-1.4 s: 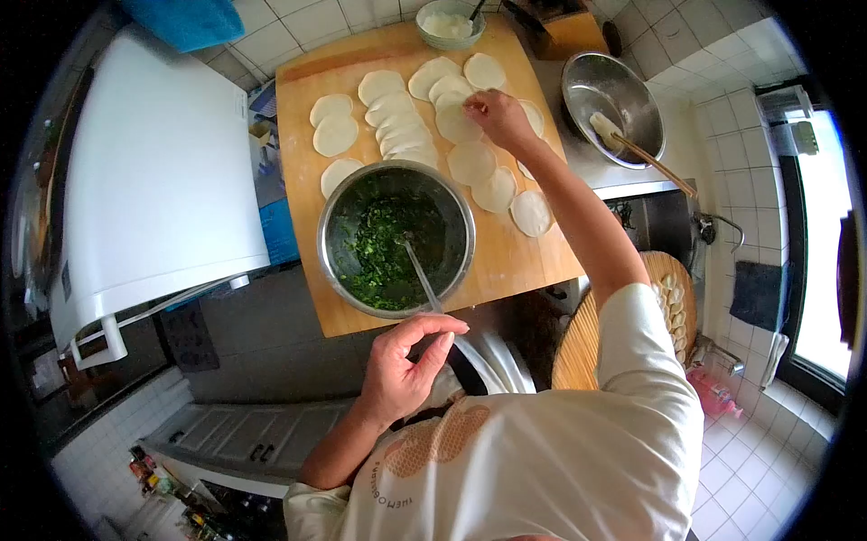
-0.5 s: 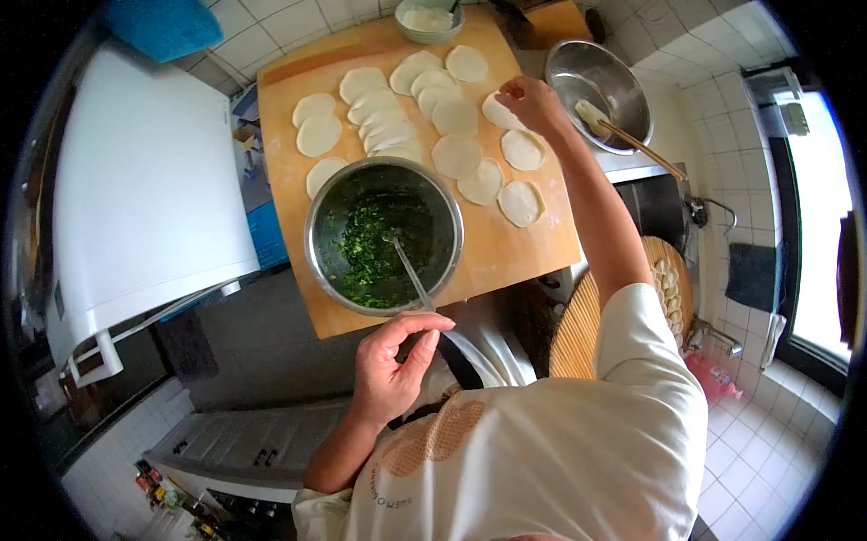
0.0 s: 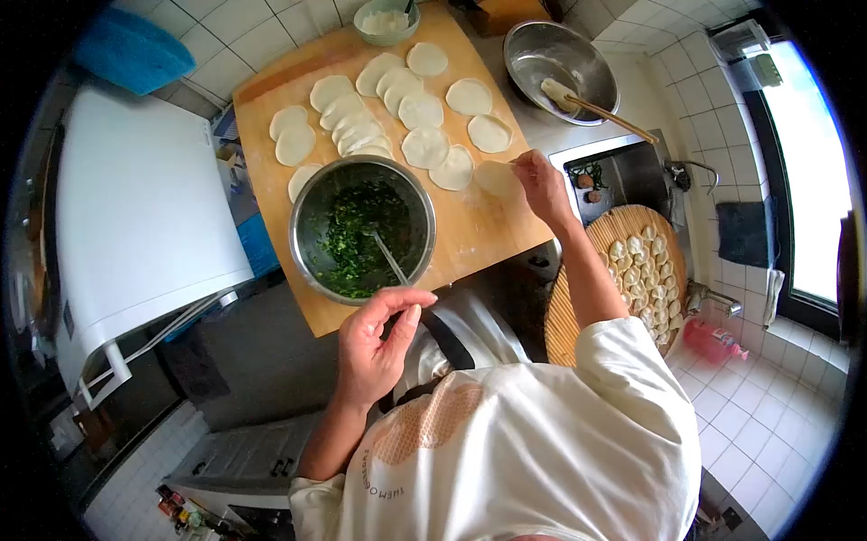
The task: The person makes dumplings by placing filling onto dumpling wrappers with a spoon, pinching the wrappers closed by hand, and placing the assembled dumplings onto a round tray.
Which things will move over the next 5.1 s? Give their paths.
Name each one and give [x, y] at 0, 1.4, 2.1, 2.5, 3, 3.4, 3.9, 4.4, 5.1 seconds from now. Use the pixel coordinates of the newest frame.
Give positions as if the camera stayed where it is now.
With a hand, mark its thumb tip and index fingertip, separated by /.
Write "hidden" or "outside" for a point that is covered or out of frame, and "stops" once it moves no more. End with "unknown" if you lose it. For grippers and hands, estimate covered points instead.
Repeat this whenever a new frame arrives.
round white dumpling wrapper: [496, 180] [269, 306] [270, 306] [266, 311] [264, 308] [269, 305] [263, 307] [262, 302] [283, 274]
metal spoon: [389, 257] [355, 231] [380, 260] [381, 262] [378, 252] [367, 263] [362, 261] [371, 231] [320, 272]
left hand: [414, 309]/[425, 300] [281, 266]/[291, 240] [285, 266]/[292, 241] [284, 268]/[290, 243] [264, 273]/[274, 249] [270, 270]/[282, 248] [263, 274]/[275, 250] [250, 266]/[274, 246] [279, 220]/[312, 199]
right hand: [516, 171]/[518, 169] [381, 221]/[379, 212] [405, 238]/[404, 234] [411, 235]/[404, 238] [419, 215]/[409, 224] [389, 234]/[389, 240] [403, 226]/[394, 234] [431, 199]/[415, 202] [401, 258]/[385, 248]

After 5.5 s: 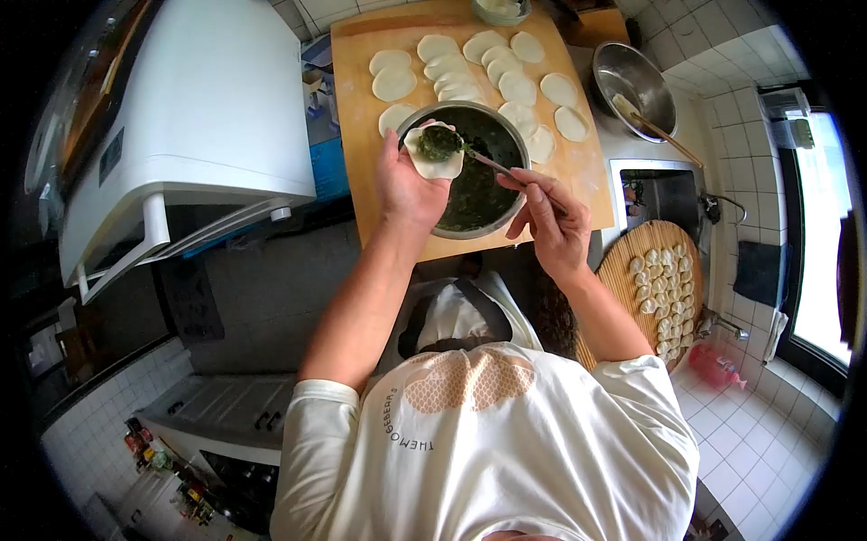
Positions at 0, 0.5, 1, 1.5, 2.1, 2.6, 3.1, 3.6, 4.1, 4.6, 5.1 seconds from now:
round white dumpling wrapper: [435, 150] [421, 159] [433, 176] [434, 182] [445, 165] [457, 167] [481, 176] [476, 170] [493, 174] [504, 190] [509, 217]
metal spoon: [485, 160] [507, 155] [489, 213] stops
left hand: [388, 132]/[429, 117] [376, 141]/[421, 128] [415, 155]/[438, 144] [418, 162]/[446, 155] [448, 169]/[450, 148] [462, 171]/[465, 151] [485, 182]/[490, 162] [476, 176]/[482, 146] [486, 139]/[503, 160] [501, 145]/[506, 169] [505, 172]/[508, 195]
right hand: [532, 188]/[512, 174] [537, 185]/[526, 171] [468, 221]/[446, 202] [450, 179]/[443, 166] [469, 182]/[483, 133] [482, 180]/[485, 175] [489, 200]/[466, 135] [488, 174]/[466, 136] [492, 144]/[454, 120] [502, 155]/[463, 137] [519, 180]/[474, 166]

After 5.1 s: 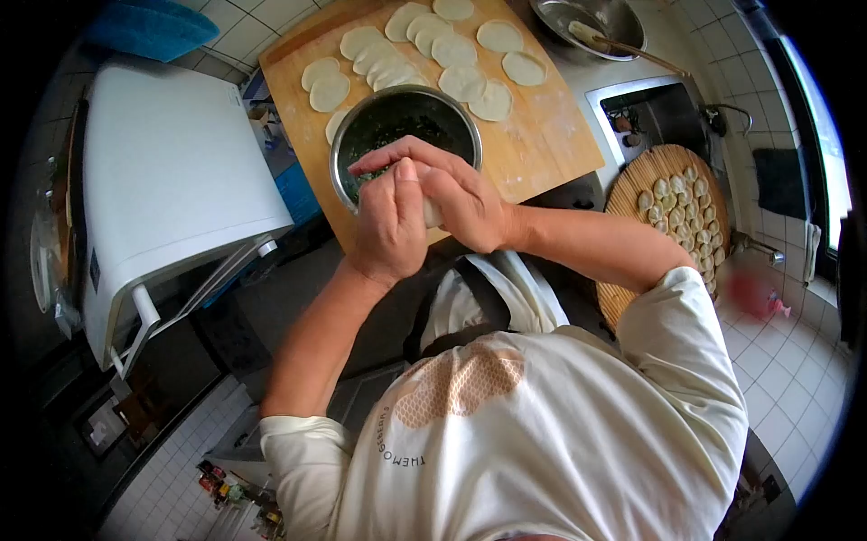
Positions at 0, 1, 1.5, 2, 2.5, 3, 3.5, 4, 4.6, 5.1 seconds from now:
round white dumpling wrapper: [429, 211] [417, 183] [423, 178] [542, 193] [635, 214] [681, 270] [674, 263] hidden hidden hidden
round white dumpling wrapper: [523, 69] [523, 69] [523, 69] [523, 69] [523, 69] [523, 69] [523, 69] [518, 72] [517, 68] [340, 202]
left hand: [407, 164]/[431, 183] [334, 154]/[405, 130] [348, 155]/[436, 143] [407, 133]/[477, 142] [607, 166]/[627, 199] [603, 207]/[612, 218] [545, 201]/[560, 204] [489, 207]/[511, 200] [394, 176]/[421, 160] [318, 186]/[335, 161]
right hand: [422, 168]/[371, 172] [417, 199]/[404, 173] [434, 185]/[425, 169] [465, 189]/[462, 177] [642, 229]/[639, 218] [689, 267]/[687, 269] [685, 260]/[686, 263] [531, 70]/[535, 59] [517, 47]/[513, 46] [474, 209]/[437, 198]

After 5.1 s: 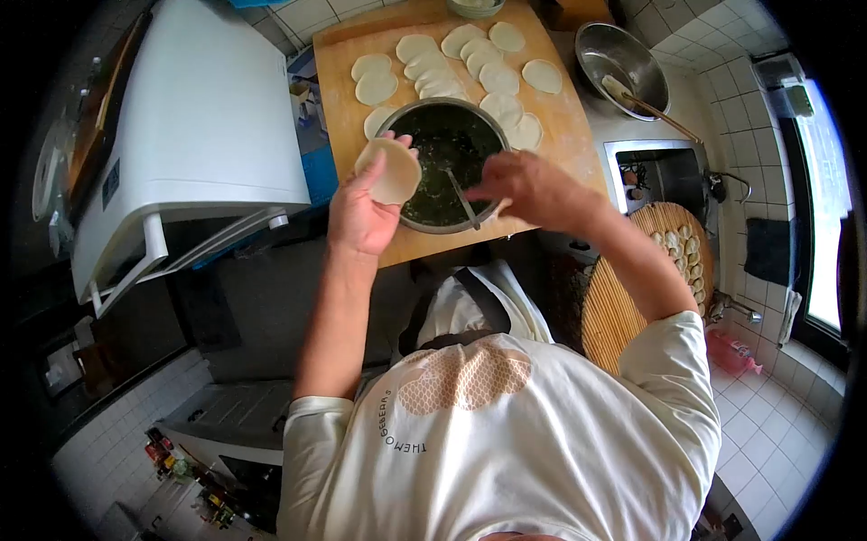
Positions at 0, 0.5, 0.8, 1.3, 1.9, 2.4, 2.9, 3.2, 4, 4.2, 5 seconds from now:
round white dumpling wrapper: [389, 172] [368, 202] [372, 201] [373, 202] [371, 206] [367, 194] [360, 202] [342, 209] [357, 221] [358, 219] [352, 236]
metal spoon: [461, 196] [470, 173] [440, 180] [478, 172] [501, 186] [429, 169] stops
left hand: [378, 150]/[393, 136] [347, 183]/[359, 175] [351, 185]/[362, 177] [353, 185]/[364, 177] [351, 190]/[364, 181] [349, 174]/[362, 167] [350, 181]/[363, 175] [327, 193]/[339, 185] [344, 209]/[350, 200] [345, 207]/[350, 200] [339, 221]/[347, 213]
right hand: [500, 209]/[472, 191] [462, 158]/[454, 150] [471, 188]/[455, 181] [516, 188]/[500, 177] [515, 187]/[507, 177] [516, 118]/[510, 114] [521, 145]/[508, 157] [522, 172]/[510, 179] [532, 137]/[522, 139] [535, 141]/[526, 141] [510, 134]/[513, 125]

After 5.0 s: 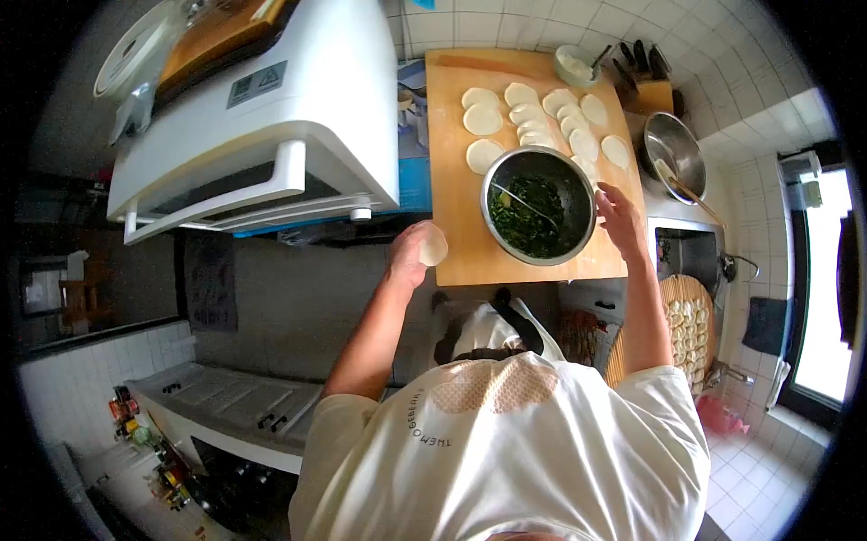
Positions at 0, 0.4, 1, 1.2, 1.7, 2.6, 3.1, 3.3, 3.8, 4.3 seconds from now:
round white dumpling wrapper: [432, 245] [443, 247] [442, 221] [411, 222] [563, 263] [572, 238] stops
steel bowl of green filling: [538, 206] [538, 206] [538, 206] [538, 206] [538, 206] [538, 206] [486, 177] [483, 177] [382, 213] [352, 219]
folded white cloth: [778, 383] [778, 383] [778, 383] [778, 383] [778, 383] [774, 375] [788, 275] [733, 229] [535, 145] [440, 198]
left hand: [425, 228]/[433, 222] [440, 220]/[450, 217] [447, 192]/[458, 190] [415, 190]/[425, 184] [568, 249]/[571, 242] [521, 288]/[513, 279] [459, 217]/[458, 221] [457, 217]/[455, 218] [344, 278]/[344, 271] [316, 287]/[316, 281]
right hand: [598, 194]/[597, 187] [619, 225]/[603, 225] [717, 332]/[718, 323] [739, 347]/[736, 339] [652, 287]/[646, 278] [774, 379]/[776, 381] [780, 299]/[780, 292] [742, 244]/[739, 234] [549, 155]/[546, 141] [461, 208]/[451, 201]

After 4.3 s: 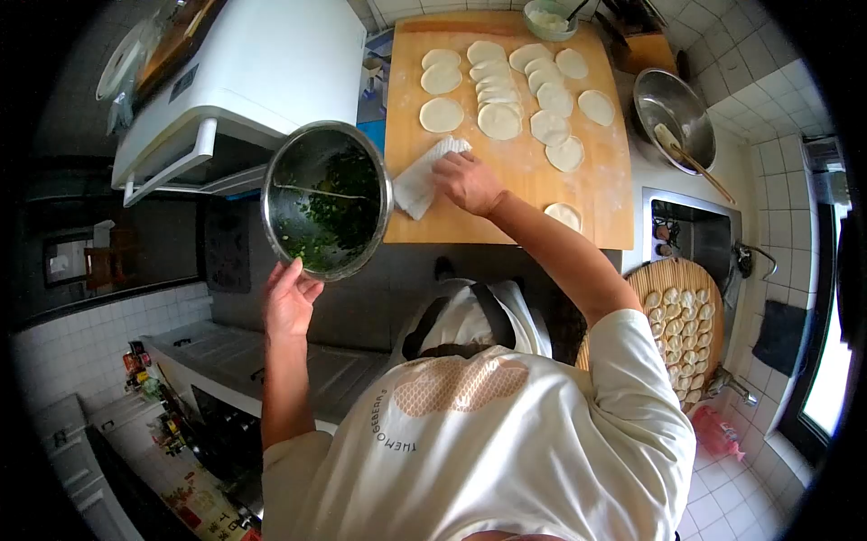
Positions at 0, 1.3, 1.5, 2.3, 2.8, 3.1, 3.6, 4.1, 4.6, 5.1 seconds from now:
round white dumpling wrapper: [562, 218] [562, 218] [561, 218] [558, 221] [392, 183] [378, 200] stops
metal spoon: [318, 191] [318, 191] [318, 191] [318, 191] [318, 191] [408, 162] [469, 164] [469, 157] [469, 150] [460, 177]
steel bowl of green filling: [327, 200] [445, 167] stops
left hand: [295, 263]/[295, 257] [409, 213]/[410, 212] [413, 215]/[415, 215] [454, 265]/[461, 264] [380, 181]/[393, 168] [369, 193]/[380, 178] stops
right hand: [444, 188]/[435, 181] [497, 175]/[493, 165] [524, 191]/[518, 180] [571, 208]/[572, 204] [436, 146]/[435, 129] [426, 167]/[427, 163] [475, 166]/[469, 159] [472, 177]/[465, 171] [477, 148]/[474, 150] [467, 183]/[467, 177]

